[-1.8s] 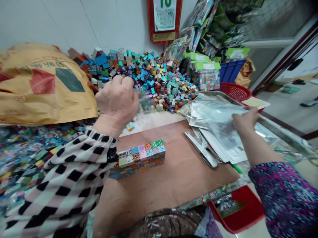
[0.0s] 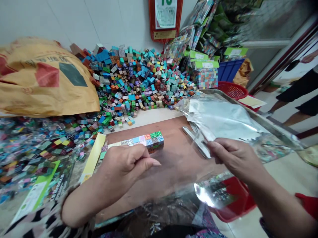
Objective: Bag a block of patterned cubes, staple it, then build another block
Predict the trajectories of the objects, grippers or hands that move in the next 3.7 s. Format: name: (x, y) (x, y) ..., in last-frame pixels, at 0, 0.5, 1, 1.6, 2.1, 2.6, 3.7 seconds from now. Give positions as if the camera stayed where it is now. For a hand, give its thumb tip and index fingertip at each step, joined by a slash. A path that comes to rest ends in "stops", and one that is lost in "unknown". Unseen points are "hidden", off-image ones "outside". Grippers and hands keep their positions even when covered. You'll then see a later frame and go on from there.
clear plastic bag: (181, 185) (176, 183) (170, 177) (168, 178) (167, 173) (170, 172) (177, 167)
clear plastic bag: (189, 185) (184, 183) (178, 178) (185, 173) (213, 151) (259, 62) hidden
left hand: (156, 158)/(145, 165) (152, 159)/(145, 169) (153, 160)/(147, 171) (158, 162)/(152, 173) (165, 191)/(169, 187) (170, 200)/(172, 207) (164, 190)/(174, 193)
right hand: (206, 144)/(213, 159) (198, 144)/(195, 142) (197, 143)/(197, 144) (203, 139)/(205, 145) (222, 117)/(223, 124) (284, 50)/(280, 43) (203, 191)/(185, 193)

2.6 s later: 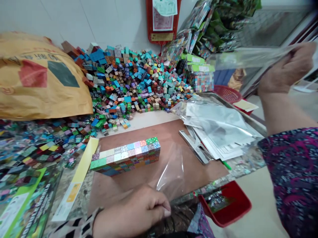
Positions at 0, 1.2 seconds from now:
clear plastic bag: (166, 182) (174, 179)
left hand: (166, 214)/(168, 222) (160, 206)/(171, 208)
right hand: (278, 59)/(274, 52) (203, 211)/(183, 213)

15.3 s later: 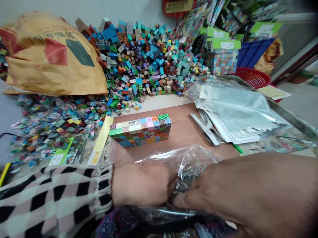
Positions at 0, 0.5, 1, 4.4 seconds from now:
clear plastic bag: (174, 175) (178, 177) (199, 183) (214, 179)
right hand: (200, 235)/(199, 228) (201, 202)/(207, 210) unknown

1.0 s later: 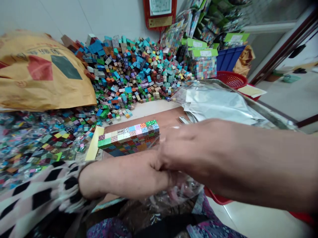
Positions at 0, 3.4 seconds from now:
clear plastic bag: (174, 185) (192, 179)
left hand: (187, 186)/(201, 177) (149, 161)/(153, 173)

